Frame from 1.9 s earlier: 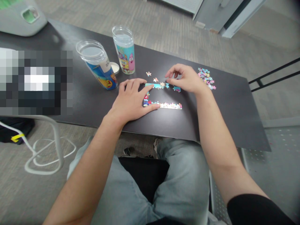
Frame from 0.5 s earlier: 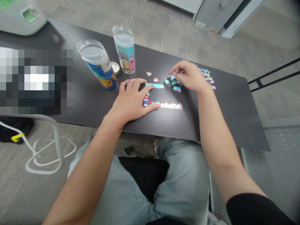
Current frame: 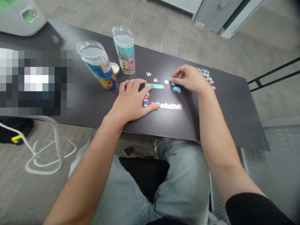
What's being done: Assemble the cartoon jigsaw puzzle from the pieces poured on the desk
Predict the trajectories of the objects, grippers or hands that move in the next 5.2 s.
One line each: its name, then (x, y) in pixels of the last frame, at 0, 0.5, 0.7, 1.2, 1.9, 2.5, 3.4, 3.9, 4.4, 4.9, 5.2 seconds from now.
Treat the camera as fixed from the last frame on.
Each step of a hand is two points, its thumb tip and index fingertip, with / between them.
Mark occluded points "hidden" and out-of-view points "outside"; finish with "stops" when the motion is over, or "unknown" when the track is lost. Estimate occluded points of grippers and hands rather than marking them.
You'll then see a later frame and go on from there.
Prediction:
turquoise edge puzzle piece: (171, 79) (170, 79) (170, 79) (168, 80) (169, 80) (168, 84) (165, 87) stops
right hand: (169, 83)/(171, 79) (171, 80)/(175, 78) (168, 84)/(172, 79) (166, 86)/(169, 79) (165, 85)/(169, 81) (162, 86)/(170, 80) (162, 94)/(166, 87) (161, 93)/(167, 87) (161, 86)/(165, 80) (162, 86)/(169, 80) (162, 84)/(167, 79)

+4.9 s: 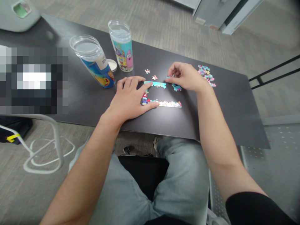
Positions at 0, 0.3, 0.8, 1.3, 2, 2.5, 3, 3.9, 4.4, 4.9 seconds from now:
turquoise edge puzzle piece: (166, 79) (166, 80) (168, 83) stops
right hand: (161, 84)/(169, 78) (161, 82)/(167, 76) (162, 85)/(168, 79) (162, 89)/(166, 84) (166, 92)/(167, 85) (163, 88)/(169, 85) (172, 81)/(176, 78) (166, 83)/(173, 78) (166, 85)/(172, 81) (165, 87)/(171, 82)

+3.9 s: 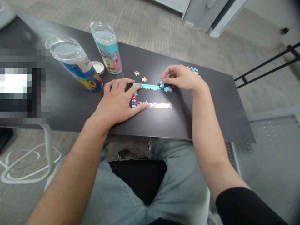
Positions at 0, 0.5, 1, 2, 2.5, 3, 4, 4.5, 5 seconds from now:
turquoise edge puzzle piece: (161, 84) (162, 87) (161, 88) (155, 88) stops
blue and purple corner puzzle piece: (168, 89) (168, 89) (168, 89) (166, 89) (166, 88) (166, 89) (159, 89) stops
pink and orange puzzle piece: (144, 79) (144, 79) (144, 79) (144, 79) (144, 79) (144, 79) (144, 80) (146, 78) (158, 82)
left hand: (147, 104)/(143, 87) (147, 104)/(143, 87) (146, 104)/(143, 87) (146, 104)/(141, 87) (146, 104)/(142, 87) (146, 104)/(142, 87) (137, 108)/(135, 90) (139, 107)/(134, 88) (140, 106)/(136, 88)
right hand: (157, 85)/(163, 80) (157, 87)/(162, 82) (156, 88)/(161, 84) (163, 95)/(166, 89) (161, 94)/(166, 88) (159, 88)/(165, 84) (146, 82)/(144, 79) (147, 80)/(148, 78) (157, 84)/(163, 81)

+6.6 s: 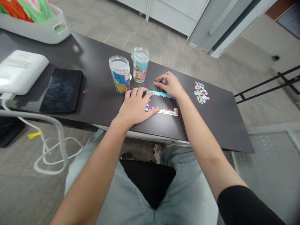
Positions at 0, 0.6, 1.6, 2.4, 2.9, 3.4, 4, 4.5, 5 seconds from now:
pale pink puzzle piece: (155, 82) (183, 86) (176, 99) stops
pale multicolored puzzle piece: (180, 90) (180, 90) (180, 90) (178, 92) (179, 92) (181, 94) (179, 100) (177, 105) (177, 104)
right hand: (156, 85)/(154, 81) (178, 88)/(184, 87) (174, 97)/(175, 95) (176, 93)/(176, 91) (178, 95)/(177, 91) (179, 96)/(180, 93) (180, 99)/(181, 97) (176, 107)/(178, 103) (177, 101)/(177, 102)

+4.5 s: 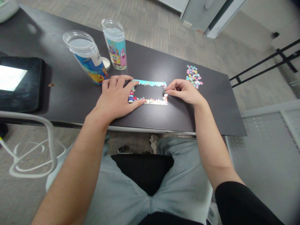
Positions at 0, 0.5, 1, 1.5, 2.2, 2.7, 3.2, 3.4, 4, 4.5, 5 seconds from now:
right hand: (163, 96)/(167, 92) (164, 89)/(167, 91) (163, 96)/(165, 91) (163, 95)/(165, 89) (163, 86)/(163, 84) (165, 90)/(164, 83) (163, 101)/(165, 91) stops

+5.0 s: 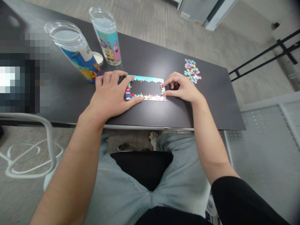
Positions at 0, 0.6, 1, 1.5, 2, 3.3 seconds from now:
right hand: (161, 97)/(162, 88) (160, 85)/(160, 81) (160, 86)/(160, 81) (161, 88)/(161, 81) (162, 93)/(161, 82) (162, 85)/(162, 82)

